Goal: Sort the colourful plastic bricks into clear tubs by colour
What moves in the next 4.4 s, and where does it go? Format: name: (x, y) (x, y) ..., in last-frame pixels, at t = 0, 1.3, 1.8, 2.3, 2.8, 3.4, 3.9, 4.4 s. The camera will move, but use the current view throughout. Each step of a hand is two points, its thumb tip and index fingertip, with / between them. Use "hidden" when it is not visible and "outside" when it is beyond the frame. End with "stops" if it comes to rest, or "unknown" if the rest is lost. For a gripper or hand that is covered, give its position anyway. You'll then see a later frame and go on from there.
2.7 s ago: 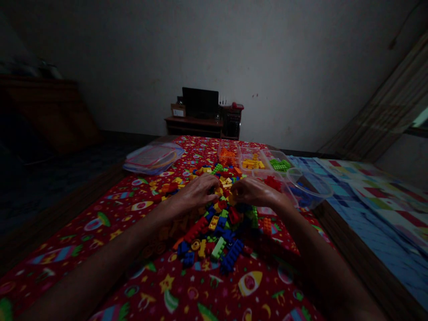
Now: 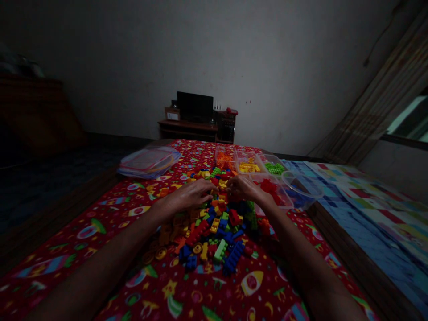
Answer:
yellow brick: hidden hidden (227, 187) (253, 163) hidden hidden hidden hidden
small yellow brick: hidden hidden hidden hidden hidden (221, 185) (242, 167) hidden
left hand: (211, 196)/(217, 192) (212, 196)/(217, 194) (209, 194)/(212, 198) (210, 194)/(215, 195) (210, 193)/(215, 195) (211, 188)/(218, 182) (212, 186)/(217, 179) (214, 184)/(217, 176)
right hand: (231, 190)/(229, 193) (236, 183)/(232, 184) (233, 187)/(228, 187) (249, 166)/(249, 157) (238, 182)/(238, 187) (228, 191)/(225, 194) (242, 171)/(239, 170) (217, 192)/(216, 191)

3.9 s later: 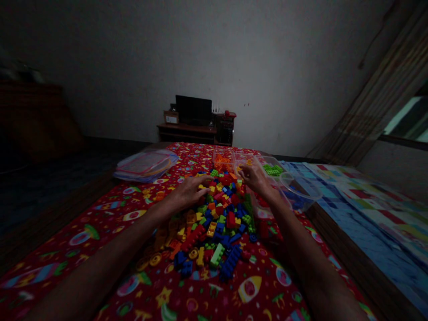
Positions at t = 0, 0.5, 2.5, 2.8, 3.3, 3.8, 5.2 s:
small blue brick: hidden hidden (214, 187) (259, 160) hidden hidden hidden
left hand: (209, 189)/(215, 182) (211, 187)/(214, 178) (213, 185)/(212, 176) (213, 185)/(213, 187) (263, 320)/(274, 296) (225, 235)/(229, 236) (216, 201)/(220, 190)
right hand: (240, 173)/(237, 172) (215, 195)/(213, 194) (213, 192)/(206, 186) (255, 164)/(253, 159) (286, 162)/(284, 159) (244, 176)/(239, 177) (226, 183)/(221, 182)

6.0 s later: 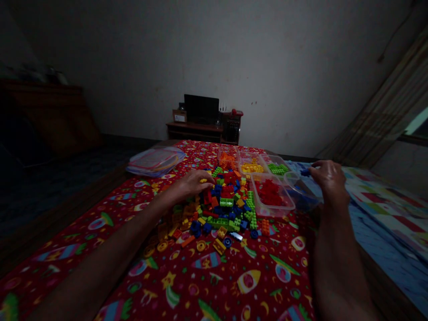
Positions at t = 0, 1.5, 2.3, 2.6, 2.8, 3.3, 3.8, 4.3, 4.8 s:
left hand: (211, 184)/(214, 185) (204, 192)/(205, 192) (204, 189)/(207, 189) (201, 193)/(207, 194) (205, 198)/(207, 194) (205, 199)/(205, 195) (207, 194)/(209, 192) (206, 188)/(213, 189) (208, 191)/(213, 191)
right hand: (309, 168)/(310, 166) (289, 160)/(288, 161) (255, 167)/(251, 167) (227, 191)/(221, 191) (223, 195)/(216, 189) (223, 194)/(216, 190) (232, 186)/(227, 180) (311, 166)/(310, 163) (237, 180)/(235, 183)

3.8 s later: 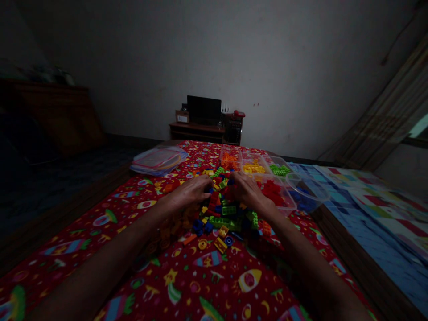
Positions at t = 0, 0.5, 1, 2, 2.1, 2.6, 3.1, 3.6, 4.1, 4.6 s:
small red brick: hidden hidden hidden hidden hidden hidden hidden hidden (238, 188) (265, 171)
right hand: (234, 186)/(229, 180) (313, 167)/(312, 165) (239, 180)/(237, 183) (265, 163)/(264, 166) (270, 163)/(270, 166) (251, 176)/(250, 179) (241, 185)/(238, 185) (263, 178)/(263, 180) (243, 195)/(244, 197) (267, 171)/(266, 175)

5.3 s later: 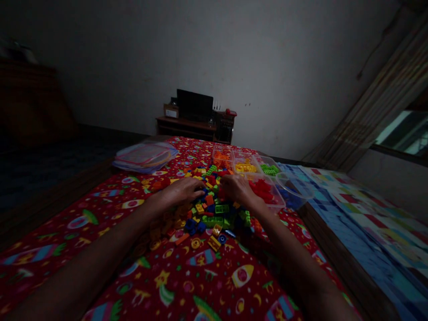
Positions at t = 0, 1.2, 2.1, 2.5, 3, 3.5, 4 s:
small green brick: hidden hidden (222, 171) (266, 151) hidden hidden hidden
long green studded brick: (211, 170) (211, 170) hidden hidden hidden (216, 163) (269, 151)
left hand: (203, 192)/(202, 193) (220, 208)/(224, 203) (223, 172)/(218, 171) (263, 152)/(259, 151) (215, 161)/(213, 165) (215, 164)/(216, 162) (264, 150)/(261, 151)
right hand: (222, 186)/(222, 187) (267, 154)/(270, 155) (221, 192)/(218, 191) (222, 194)/(218, 196) (222, 192)/(218, 192) (221, 192)/(218, 192) (222, 195)/(218, 197)

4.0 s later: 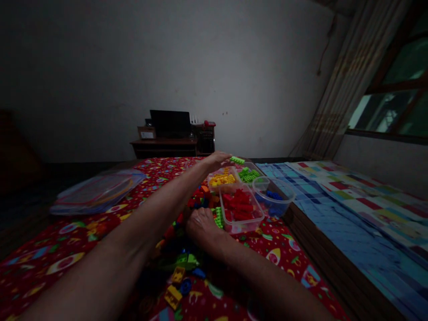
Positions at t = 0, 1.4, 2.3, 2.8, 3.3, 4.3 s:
left hand: (234, 159)/(232, 160) (181, 212)/(180, 211) (180, 211)/(182, 209) (181, 207)/(181, 194) (181, 202)/(185, 199) (149, 211)/(149, 212)

